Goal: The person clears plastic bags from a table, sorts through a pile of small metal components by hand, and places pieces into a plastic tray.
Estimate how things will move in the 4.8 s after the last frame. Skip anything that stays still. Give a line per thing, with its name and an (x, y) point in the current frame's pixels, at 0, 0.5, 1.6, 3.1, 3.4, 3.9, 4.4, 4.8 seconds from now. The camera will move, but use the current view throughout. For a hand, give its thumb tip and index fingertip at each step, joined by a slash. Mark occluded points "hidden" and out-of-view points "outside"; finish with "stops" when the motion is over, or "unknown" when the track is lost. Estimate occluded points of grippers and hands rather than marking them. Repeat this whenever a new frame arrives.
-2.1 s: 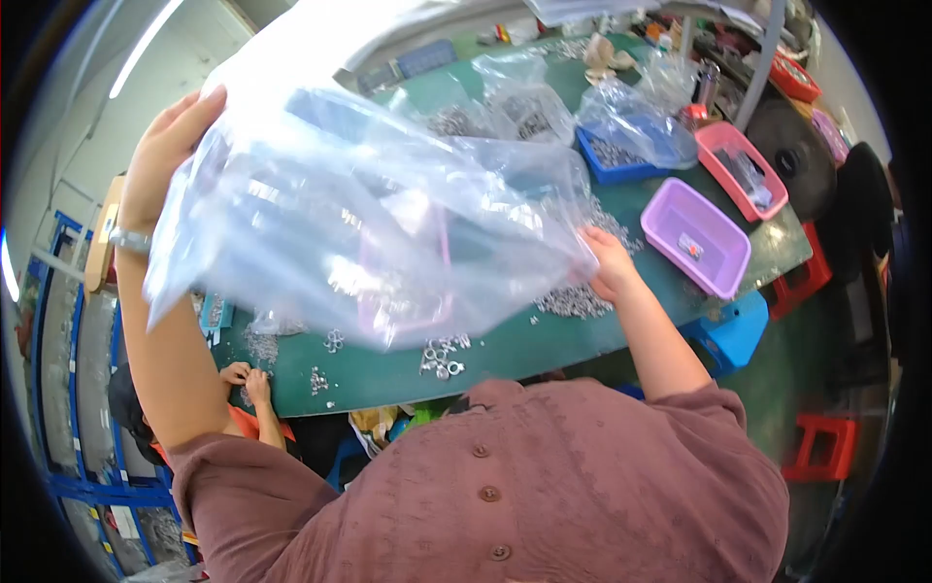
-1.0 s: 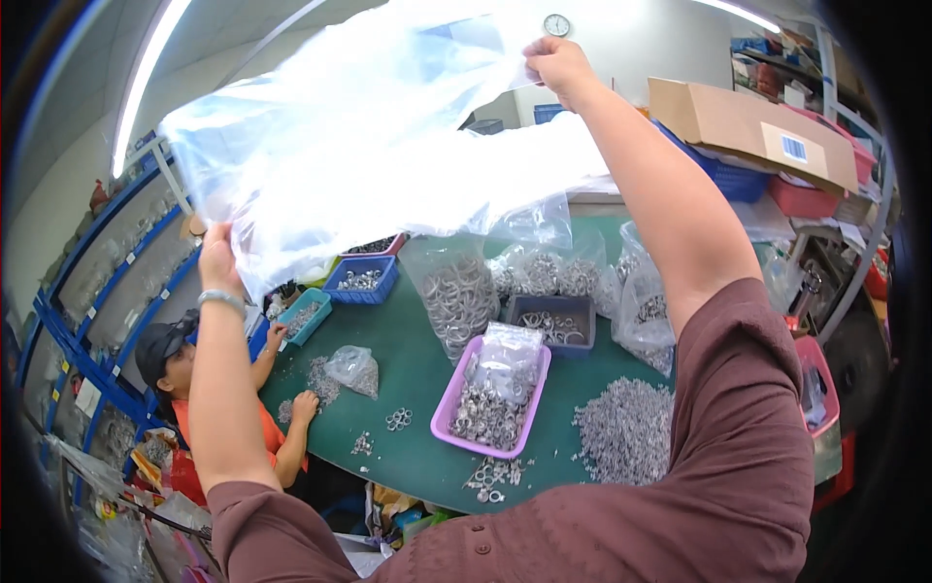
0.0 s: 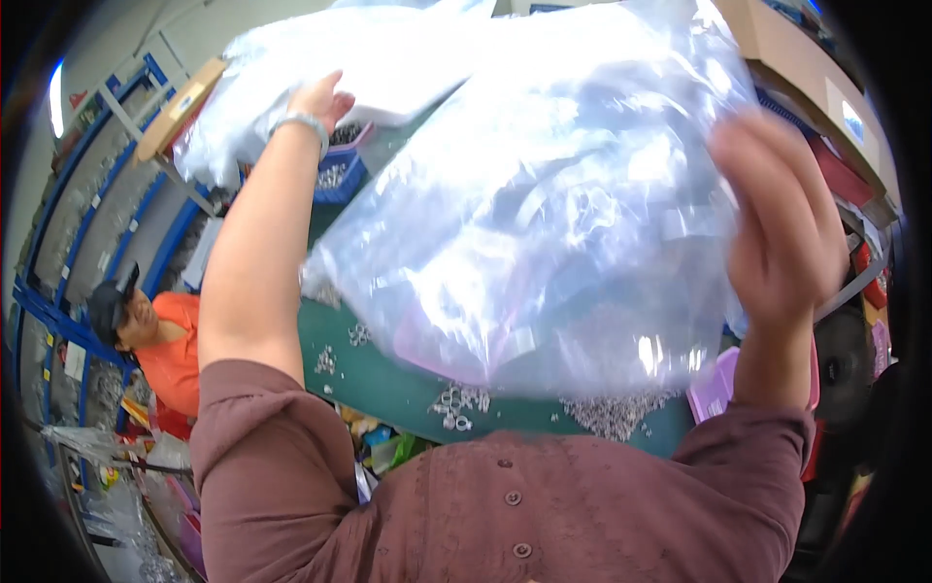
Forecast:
large clear plastic bag: (546, 211) (517, 234) (466, 243) stops
purple plastic mesh tray: (717, 386) (717, 386) (717, 386) (717, 386) (733, 391) (736, 403) stops
light blue plastic stool: (694, 501) (694, 501) (694, 501) (694, 501) (694, 501) (694, 501) (694, 486) (634, 458)
dark blue plastic stool: hidden hidden (584, 549) hidden hidden hidden (564, 492) (564, 492)
left hand: (343, 63)/(342, 73) (327, 357)/(330, 343) (491, 451)/(514, 439) (513, 437)/(522, 411) (520, 428)/(525, 404) (507, 419)/(514, 396) (512, 423)/(514, 395) (519, 423)/(520, 395)
right hand: (745, 167)/(718, 135) (536, 304)/(523, 287) (589, 559)/(597, 555) (678, 502)/(683, 492) (732, 438)/(738, 426) (730, 512)/(727, 513) (704, 486)/(690, 479) (638, 450)/(631, 452)

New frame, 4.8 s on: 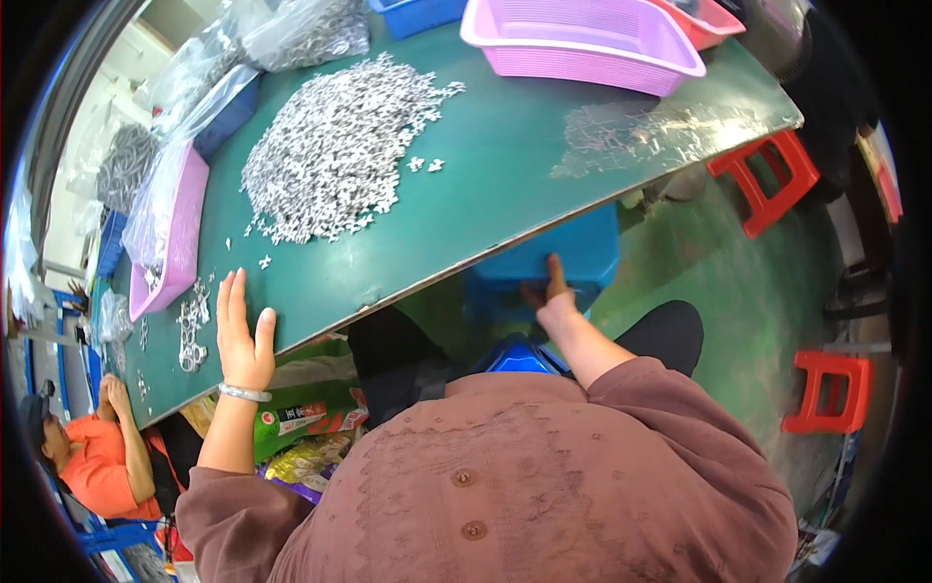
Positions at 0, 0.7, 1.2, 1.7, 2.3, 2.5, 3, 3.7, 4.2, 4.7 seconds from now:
purple plastic mesh tray: (580, 38) (580, 38) (580, 38) (580, 38) (580, 38) (580, 38) (580, 38) (580, 38) (580, 38) (716, 98)
light blue plastic stool: (546, 262) (466, 312) (469, 319) (472, 327) (479, 300) (463, 316) (467, 315) (497, 362) (445, 334) (460, 311)
left hand: (264, 310)/(237, 272) (270, 311)/(232, 273) (273, 341)/(234, 298) (270, 315)/(228, 275) unknown
right hand: (551, 252)/(550, 264) (475, 302)/(483, 308) (517, 402)/(507, 389) (534, 304)/(542, 303) (510, 246)/(520, 234) (517, 274)/(527, 243) (528, 283)/(526, 253) (531, 316)/(540, 305) (563, 256)/(555, 227) (811, 213)/(809, 198)

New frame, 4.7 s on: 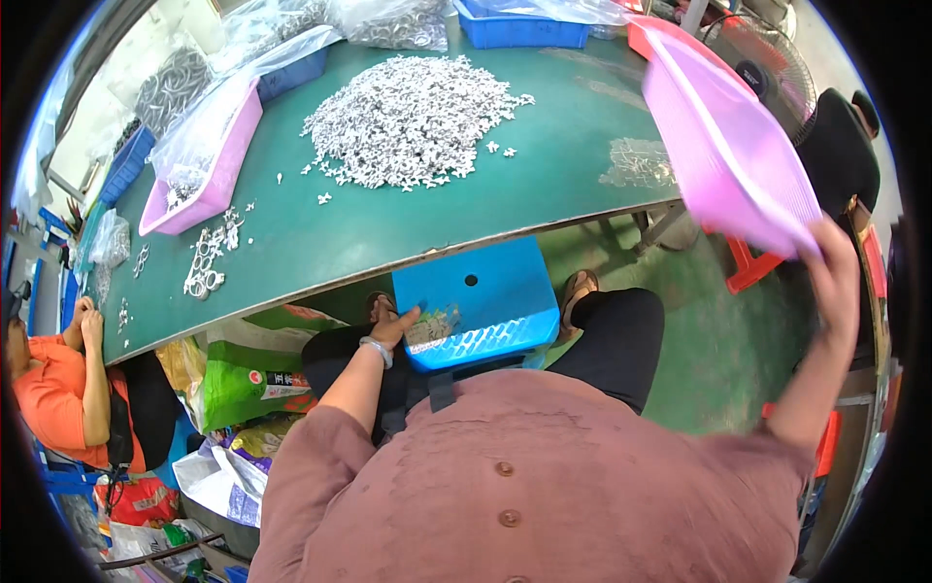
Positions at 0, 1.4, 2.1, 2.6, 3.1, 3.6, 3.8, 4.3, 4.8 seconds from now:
purple plastic mesh tray: (728, 146) (464, 288) stops
light blue plastic stool: (475, 306) (531, 325) stops
left hand: (421, 307)/(393, 295) (339, 225)/(346, 189) (355, 248)/(374, 223) (364, 243)/(380, 220) (398, 239)/(405, 210) (419, 243)/(421, 228) (401, 252)/(408, 231) (405, 254)/(407, 236) (415, 244)/(414, 226)
right hand: (791, 237)/(791, 228) (471, 201)/(443, 176) (479, 211)/(455, 198) (474, 214)/(451, 204) (464, 198)/(448, 186) (465, 197)/(450, 186) (462, 196)/(445, 185) (462, 203)/(449, 199) (467, 206)/(456, 192)

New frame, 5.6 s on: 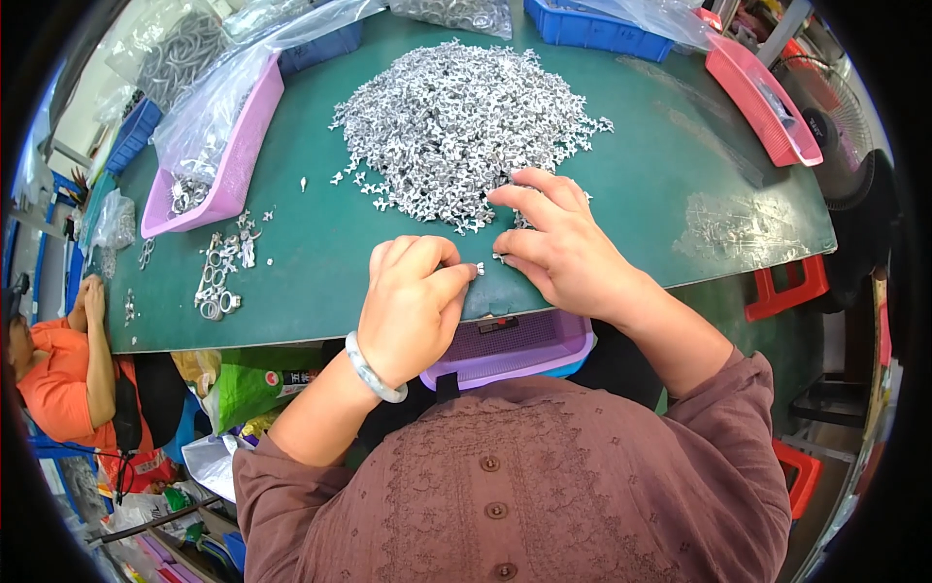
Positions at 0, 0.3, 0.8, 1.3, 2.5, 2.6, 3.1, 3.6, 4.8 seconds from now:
left hand: (458, 285)/(468, 274) (444, 289)/(462, 270) (447, 290)/(465, 268) (470, 296)/(489, 267) (464, 291)/(479, 267) (466, 290)/(480, 264) (481, 291)/(493, 266) (477, 289)/(489, 252) (473, 295)/(488, 259)
right hand: (514, 258)/(508, 247) (511, 259)/(507, 248) (532, 243)/(524, 236) (541, 260)/(529, 243) (519, 242)/(521, 238) (529, 233)/(528, 229) (524, 237)/(524, 229) (526, 251)/(521, 230) (557, 255)/(557, 245)

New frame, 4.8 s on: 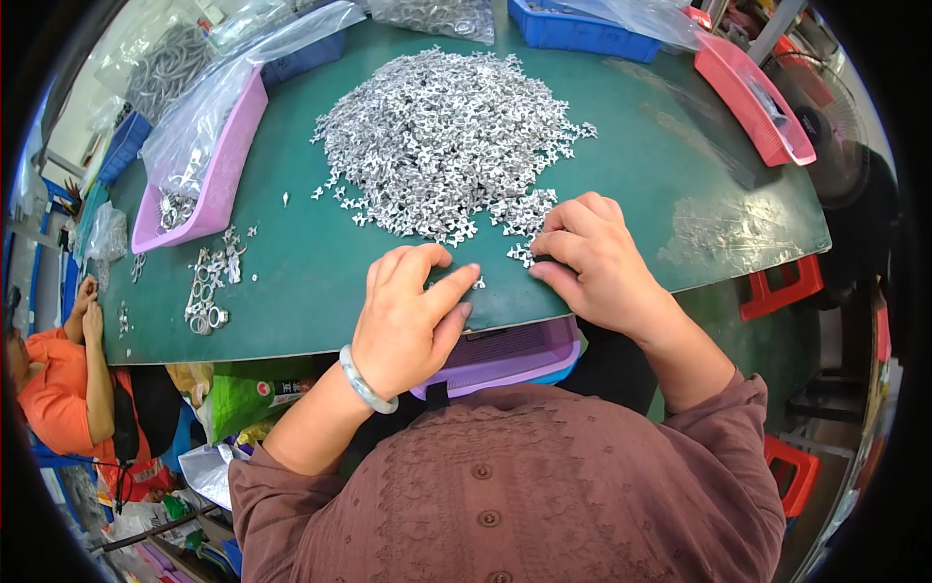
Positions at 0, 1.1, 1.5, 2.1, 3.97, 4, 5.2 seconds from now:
left hand: (454, 307)/(468, 272) (487, 250)/(492, 247) (472, 256)/(490, 241) (481, 295)/(523, 272) (474, 287)/(513, 263) (473, 288)/(513, 264) (511, 249)/(506, 239)
right hand: (539, 266)/(539, 255) (560, 250)/(560, 251) (574, 254)/(564, 251) (558, 257)/(548, 244) (547, 246)/(530, 236) (548, 245)/(533, 235) (564, 249)/(561, 235)

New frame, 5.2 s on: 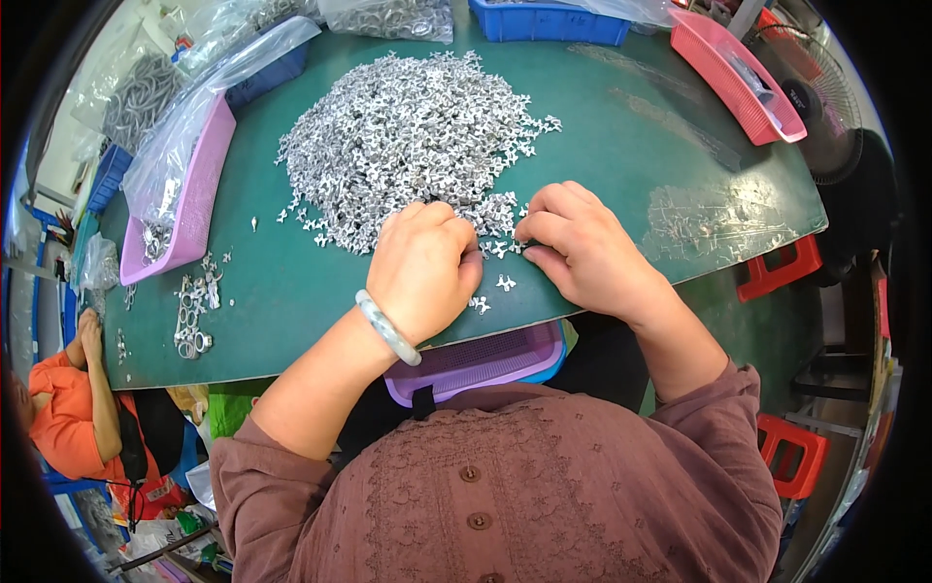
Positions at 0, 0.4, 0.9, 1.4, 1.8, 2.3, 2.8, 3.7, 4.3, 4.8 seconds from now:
small bunch of silver metal pieces: (489, 233) (491, 234) (448, 291) (448, 291) (448, 291) (448, 291) (448, 291) (442, 288) (443, 289) (450, 295)
left hand: (474, 256)/(468, 247) (474, 257)/(476, 246) (371, 262)/(385, 245) (341, 317)/(353, 291) (334, 321)/(352, 290) (331, 323)/(351, 293) (335, 325)/(356, 295) (376, 336)/(367, 289) (379, 337)/(372, 291) (419, 340)/(414, 288)
right hand: (530, 252)/(524, 238) (537, 251)/(530, 237) (546, 255)/(526, 243) (542, 257)/(508, 249) (535, 267)/(500, 254) (526, 274)/(491, 258) (535, 268)/(503, 254) (517, 300)/(492, 273) (513, 302)/(493, 271) (489, 310)/(468, 281)

